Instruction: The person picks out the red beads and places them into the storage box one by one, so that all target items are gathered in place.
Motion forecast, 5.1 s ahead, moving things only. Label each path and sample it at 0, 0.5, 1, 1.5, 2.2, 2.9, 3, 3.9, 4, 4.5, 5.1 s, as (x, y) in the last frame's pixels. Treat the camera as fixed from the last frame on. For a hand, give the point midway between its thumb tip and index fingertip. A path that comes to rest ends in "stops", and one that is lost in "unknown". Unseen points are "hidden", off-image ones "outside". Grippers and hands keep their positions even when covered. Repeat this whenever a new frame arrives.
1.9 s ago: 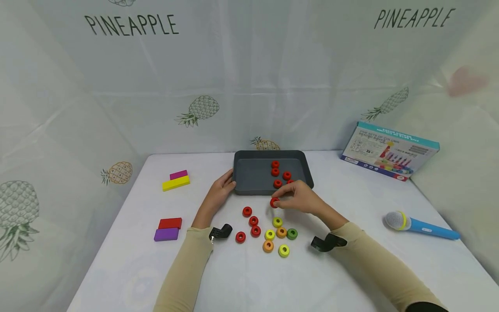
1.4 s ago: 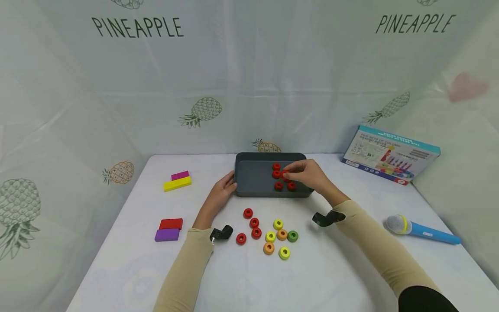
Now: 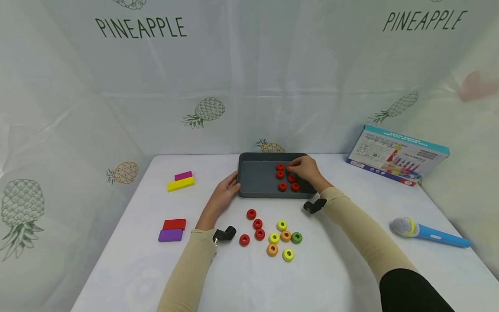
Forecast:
red ring bead: (257, 224) (257, 224) (257, 224) (257, 224) (257, 224) (257, 224) (257, 224) (257, 224) (257, 224) (260, 212) (261, 198)
right hand: (291, 167) (291, 167) (292, 164) (287, 165) (265, 206) (256, 225) (256, 226) (256, 227) (256, 227) (260, 215) (261, 201)

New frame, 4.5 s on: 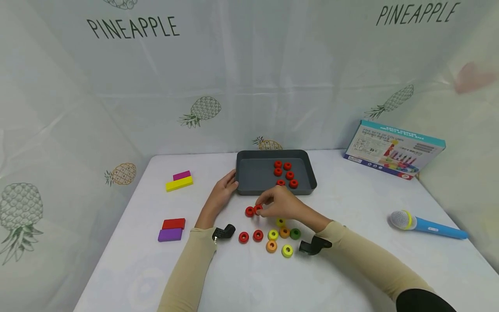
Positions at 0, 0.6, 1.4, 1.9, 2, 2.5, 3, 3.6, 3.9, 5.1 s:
red ring bead: (258, 210) (259, 196) (261, 179) (261, 180) stops
right hand: (258, 213) (259, 199) (261, 181) (262, 182) (262, 183) (262, 184) (261, 180) (255, 195) (251, 207) (249, 215)

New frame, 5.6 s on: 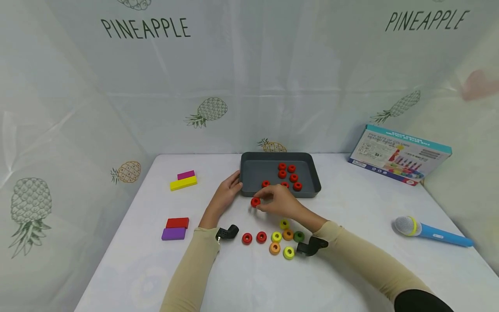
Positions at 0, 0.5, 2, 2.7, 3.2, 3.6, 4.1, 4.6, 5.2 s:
red ring bead: (256, 202) (256, 189) (266, 172) stops
right hand: (256, 206) (257, 191) (267, 172) (269, 174) (270, 174) (270, 174) (260, 189) (252, 217) (244, 237)

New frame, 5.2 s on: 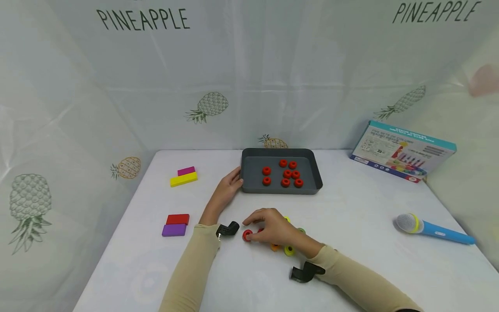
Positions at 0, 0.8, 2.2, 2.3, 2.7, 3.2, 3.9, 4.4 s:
red ring bead: (247, 235) (248, 235) (254, 189) (253, 186) (253, 179) (252, 180) stops
right hand: (245, 234) (246, 240) (252, 191) (253, 188) (252, 181) stops

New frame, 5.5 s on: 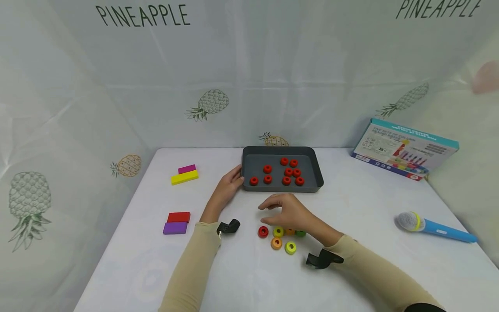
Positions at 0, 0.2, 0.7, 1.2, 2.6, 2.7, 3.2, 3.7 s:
red ring bead: (263, 231) (263, 231) (264, 231) (261, 230) (254, 175) (253, 172) stops
right hand: (261, 218) (261, 228) (262, 237) (261, 235) (254, 177) (253, 175) (252, 169) (252, 171)

